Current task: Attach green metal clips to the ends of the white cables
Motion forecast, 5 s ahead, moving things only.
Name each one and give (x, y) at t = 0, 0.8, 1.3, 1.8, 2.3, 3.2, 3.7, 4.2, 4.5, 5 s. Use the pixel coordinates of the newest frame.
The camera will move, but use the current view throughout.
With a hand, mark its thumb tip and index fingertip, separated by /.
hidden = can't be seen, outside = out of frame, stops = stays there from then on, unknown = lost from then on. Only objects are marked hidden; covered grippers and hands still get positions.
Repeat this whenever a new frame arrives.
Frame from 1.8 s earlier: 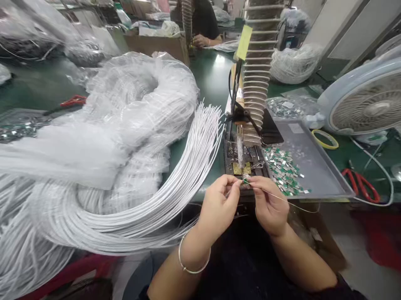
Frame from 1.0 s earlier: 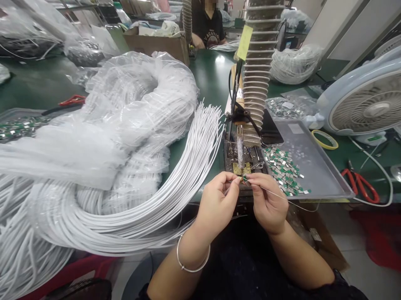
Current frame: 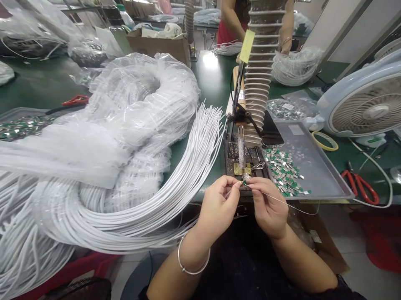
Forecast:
bunch of white cables: hidden hidden hidden hidden (194, 173) (194, 219) (207, 258) (194, 273) (224, 266) (228, 257)
thin solder wire: (285, 203) (300, 231) (302, 229) (299, 224) (301, 224) (293, 236) (295, 244) (297, 257) hidden hidden
left hand: (241, 183)/(241, 188) (207, 184)/(204, 173) (208, 169)/(205, 169) (212, 172)/(210, 170) (212, 167)/(208, 167) (213, 187)/(212, 188) (222, 250)/(222, 244) (227, 274)/(238, 269) (167, 259)/(179, 250) (142, 253)/(153, 254)
right hand: (254, 190)/(248, 189) (268, 218)/(260, 216) (270, 218)/(264, 216) (268, 215)/(263, 213) (270, 216)/(265, 213) (258, 225)/(250, 223) (221, 212)/(213, 209) (241, 267)/(230, 272) (306, 253)/(288, 257) (314, 238)/(298, 233)

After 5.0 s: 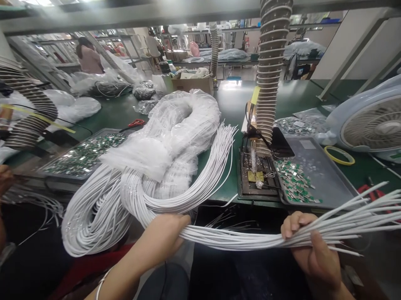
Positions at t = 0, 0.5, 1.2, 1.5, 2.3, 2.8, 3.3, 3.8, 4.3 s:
bunch of white cables: (241, 241) (252, 232) (239, 229) (243, 226) (226, 223) (224, 223) (221, 224) (220, 229) (218, 231)
thin solder wire: hidden hidden (391, 248) (396, 250) hidden hidden hidden (344, 236) (334, 229)
left hand: (176, 233)/(183, 236) (218, 238)/(222, 242) (300, 233)/(298, 237) (310, 235)/(308, 239) (289, 227)/(281, 236) (286, 225)/(279, 233) (286, 232)/(280, 238) (283, 228)/(269, 233) (282, 237)/(283, 231)
right hand: (313, 228)/(300, 225) (329, 215)/(314, 211) (323, 210)/(309, 210) (322, 213)/(307, 211) (312, 189)/(298, 186) (310, 189)/(300, 194) (293, 195)/(287, 199) (291, 202)/(287, 212) (285, 201)/(284, 216)

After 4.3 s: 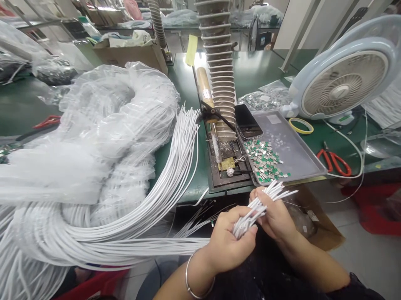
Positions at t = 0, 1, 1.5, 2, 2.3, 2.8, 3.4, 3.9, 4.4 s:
bunch of white cables: (185, 247) (189, 241) (198, 237) (175, 243) (184, 242) (181, 246) (180, 245) (183, 239) (186, 239)
thin solder wire: (304, 207) (333, 208) (366, 213) (342, 210) (309, 235) (294, 222) (301, 210) (302, 218) (304, 231)
right hand: (257, 188)/(258, 203) (275, 189)/(272, 202) (296, 180)/(300, 198) (265, 202)/(267, 213) (248, 209)/(250, 221) (241, 201)/(240, 208) (257, 188)/(255, 199) (254, 194)/(253, 205) (252, 203)/(254, 213)

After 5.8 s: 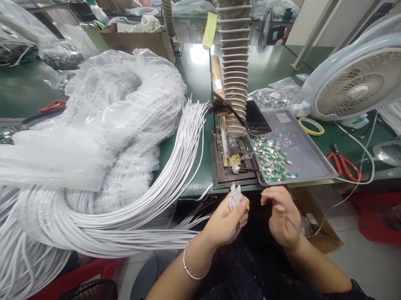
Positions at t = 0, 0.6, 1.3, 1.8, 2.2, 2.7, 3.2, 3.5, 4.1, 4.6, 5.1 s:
bunch of white cables: (175, 240) (174, 241) (172, 237) (169, 234) (170, 235) (172, 234) (172, 231) stops
thin solder wire: (310, 236) (300, 228) (312, 176) (303, 176) (307, 182) (283, 200) (277, 202) (277, 202) (271, 201) (271, 202) (278, 208)
green metal clip: hidden hidden hidden hidden (271, 162) (244, 191) (240, 192) (243, 185) (235, 179) stops
left hand: (250, 202)/(245, 206) (242, 199)/(238, 209) (235, 193)/(231, 194) (236, 191)/(233, 193) (233, 188)/(235, 196) (238, 193)/(236, 200) (235, 186)/(237, 194) (233, 185)/(232, 192) (231, 182)/(231, 185) (232, 183)/(231, 191) (230, 182)/(227, 190)
right hand: (277, 207)/(261, 196) (266, 219)/(246, 219) (272, 157)/(267, 158) (270, 157)/(265, 156) (275, 165)/(270, 165) (245, 184)/(243, 188) (242, 185)/(239, 190) (246, 180)/(240, 182) (241, 179)/(238, 182) (240, 180)/(239, 183) (250, 180)/(242, 172)

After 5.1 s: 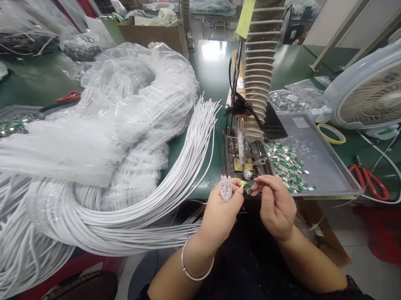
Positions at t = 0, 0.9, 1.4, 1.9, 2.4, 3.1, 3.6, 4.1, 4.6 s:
bunch of white cables: (179, 236) (164, 240) (163, 242) (163, 244) (161, 246) (165, 244) (203, 210) (202, 205) (203, 208)
thin solder wire: (298, 225) (292, 224) (294, 208) (291, 209) (291, 205) (354, 230) outside outside hidden
left hand: (242, 188)/(238, 197) (225, 192)/(219, 199) (223, 202)/(218, 207) (224, 204)/(219, 209) (225, 204)/(220, 208) (222, 205)/(214, 209) (224, 204)/(215, 209) (229, 197)/(218, 199) (225, 206)/(216, 204)
right hand: (265, 189)/(257, 179) (250, 212)/(244, 213) (250, 211)/(243, 211) (242, 217)/(239, 218) (237, 219)/(235, 213) (290, 210)/(285, 219) outside outside outside

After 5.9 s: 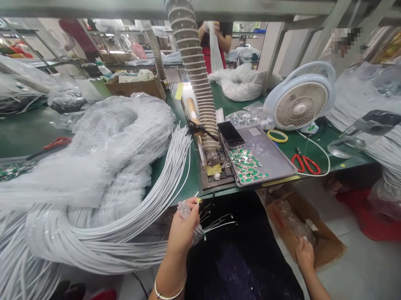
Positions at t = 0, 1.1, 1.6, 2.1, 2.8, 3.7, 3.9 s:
bunch of white cables: (150, 253) (150, 254) (150, 255) (148, 254) (154, 245) (157, 233) (157, 232)
thin solder wire: hidden hidden hidden hidden (254, 197) (231, 187) (230, 187)
green metal clip: hidden hidden hidden hidden (235, 193) (215, 185) (213, 184)
left hand: (201, 204)/(197, 211) (203, 213)/(201, 217) (203, 214)/(202, 219) (202, 211)/(203, 212) (210, 194)/(210, 196) (209, 188)/(209, 196) (209, 187)/(209, 195)
right hand: (289, 231)/(289, 228) (226, 222)/(224, 219) (227, 236)/(225, 230) (229, 225)/(229, 229) (236, 194)/(236, 195) (220, 185)/(216, 185) (218, 185)/(215, 183)

